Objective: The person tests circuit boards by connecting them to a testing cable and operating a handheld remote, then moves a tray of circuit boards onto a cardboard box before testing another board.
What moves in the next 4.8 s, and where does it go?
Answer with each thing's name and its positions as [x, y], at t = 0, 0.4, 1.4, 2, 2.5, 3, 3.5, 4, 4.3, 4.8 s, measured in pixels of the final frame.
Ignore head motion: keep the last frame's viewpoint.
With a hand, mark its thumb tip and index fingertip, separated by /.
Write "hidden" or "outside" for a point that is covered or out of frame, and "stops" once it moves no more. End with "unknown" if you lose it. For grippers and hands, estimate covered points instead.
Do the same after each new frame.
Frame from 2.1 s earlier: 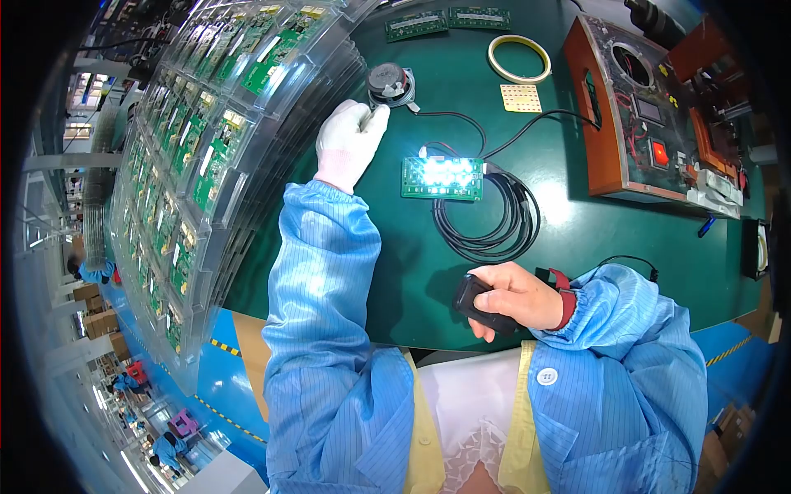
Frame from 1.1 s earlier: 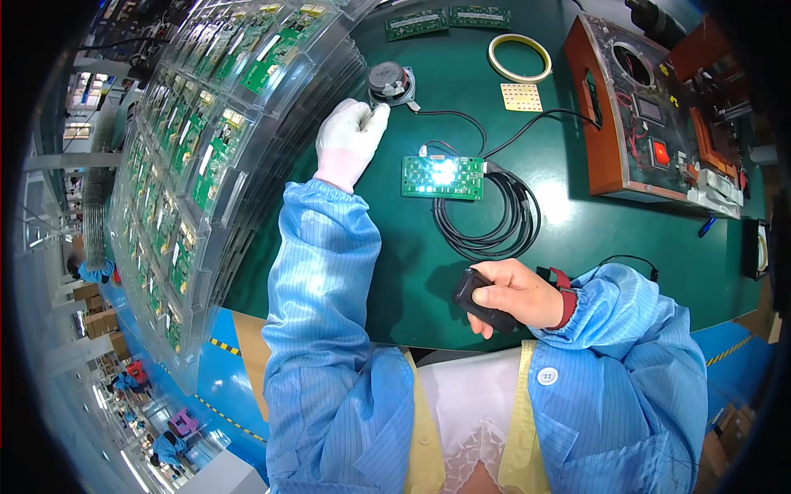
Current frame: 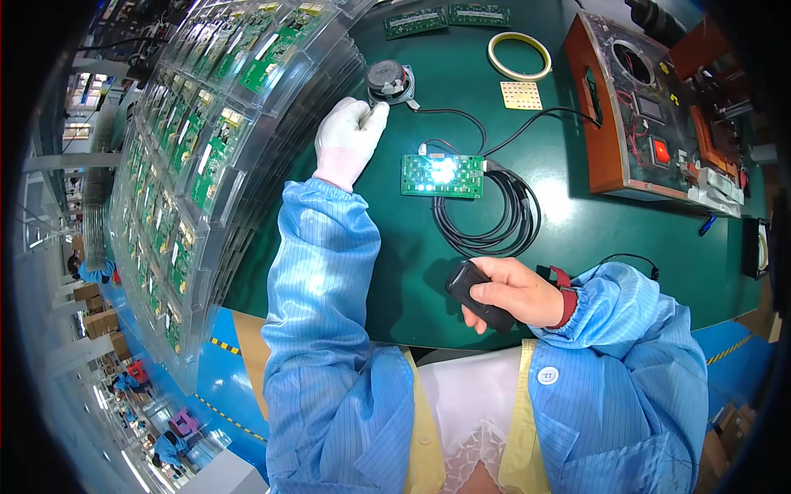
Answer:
left hand: [381, 111]/[359, 133] [381, 110]/[359, 134] [381, 110]/[359, 135] [381, 111]/[360, 134] [382, 110]/[359, 135] [381, 109]/[359, 135] [383, 98]/[361, 88] [394, 82]/[361, 61] [400, 95]/[367, 67] [380, 123]/[365, 104]
right hand: [474, 294]/[459, 289] [474, 296]/[460, 296] [477, 289]/[457, 280] [476, 298]/[469, 309] [473, 303]/[466, 311] [466, 299]/[454, 290] [467, 302]/[455, 294] [467, 299]/[455, 293] [471, 296]/[455, 287] [478, 286]/[461, 279]

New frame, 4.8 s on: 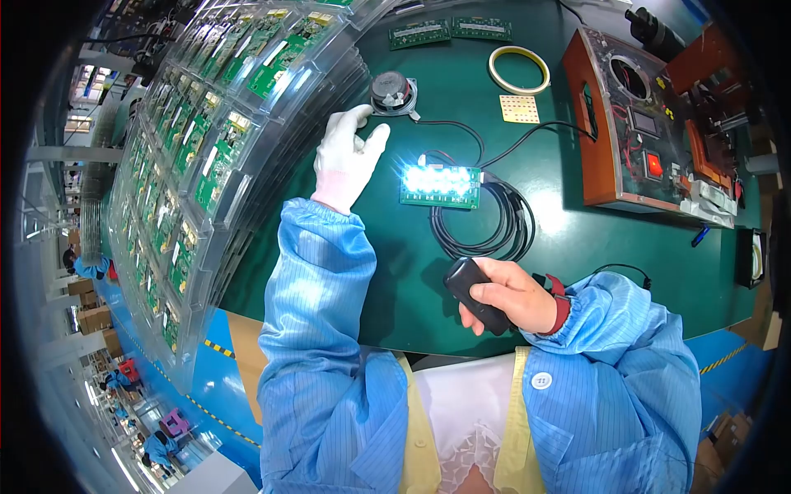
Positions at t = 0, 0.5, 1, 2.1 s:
left hand: [381, 133]/[368, 114] [379, 132]/[371, 139] stops
right hand: [472, 293]/[456, 287] [467, 288]/[451, 280] [475, 282]/[456, 283] [485, 262]/[471, 285]

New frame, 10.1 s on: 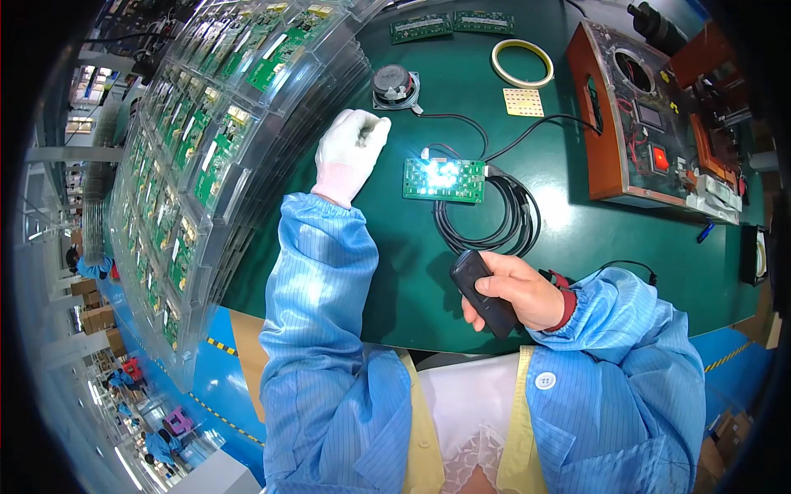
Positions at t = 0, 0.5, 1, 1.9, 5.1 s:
right hand: [479, 285]/[463, 281] [480, 288]/[463, 283] [480, 289]/[463, 284] [476, 293]/[460, 290] [475, 284]/[453, 264]

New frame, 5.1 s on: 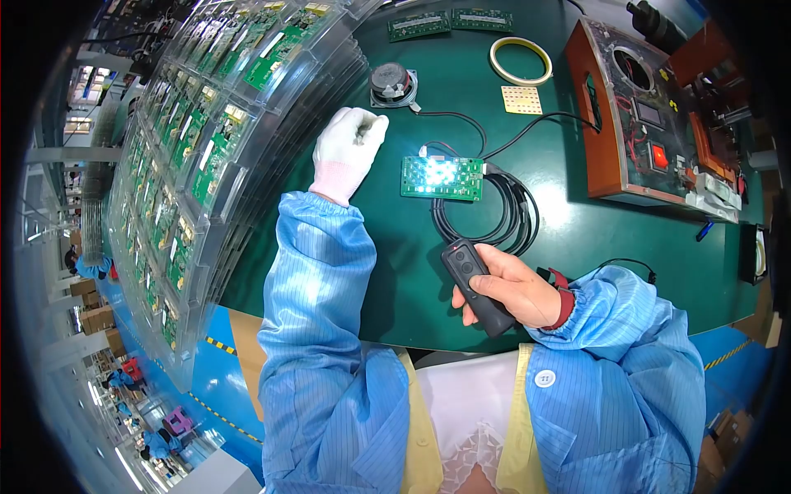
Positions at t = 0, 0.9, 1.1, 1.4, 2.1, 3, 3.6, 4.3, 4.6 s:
black handheld remote: [477, 287] [478, 293] [480, 292] [489, 303] [655, 478] [670, 214] [509, 171] [525, 226] [514, 268]
green LED circuit board: [441, 177] [441, 177] [441, 177] [441, 177] [441, 177] [441, 177] [457, 178] [466, 236] [456, 272]
right hand: [473, 282]/[452, 263] [475, 288]/[455, 280] [477, 289]/[458, 282] [491, 299]/[467, 294] outside [662, 218]/[684, 161] [521, 182]/[512, 162] [510, 229]/[503, 219] [503, 273]/[494, 265]

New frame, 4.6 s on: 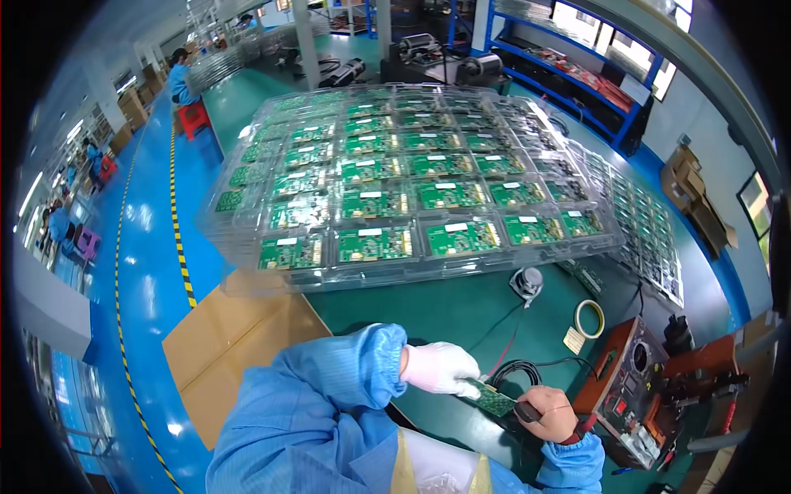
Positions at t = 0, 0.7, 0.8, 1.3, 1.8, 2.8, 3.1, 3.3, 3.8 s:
black handheld remote: [529, 412] [517, 386] [517, 388] [554, 350] [575, 394] [633, 248] [640, 266] [632, 273] [648, 239]
green LED circuit board: [491, 399] [495, 384] [494, 388] [487, 407] [289, 106] hidden hidden hidden hidden
clear plastic tray of circuit boards: [404, 169] [404, 169] [404, 169] [404, 169] [404, 169] [396, 167] [385, 169] [390, 171] [411, 180]
left hand: [474, 395]/[465, 385] [495, 392]/[485, 381] [496, 393]/[487, 384] [458, 405]/[461, 393] [289, 120]/[284, 113] [254, 223]/[238, 209] [240, 214]/[232, 218] [245, 181]/[241, 199] [251, 164]/[252, 181]
right hand: [521, 412]/[521, 405] [519, 387]/[517, 377] [517, 391]/[515, 382] [543, 354]/[545, 335] [567, 392]/[568, 370] [635, 228]/[628, 233] [633, 252]/[629, 249] [627, 262]/[619, 257] [634, 249]/[626, 242]

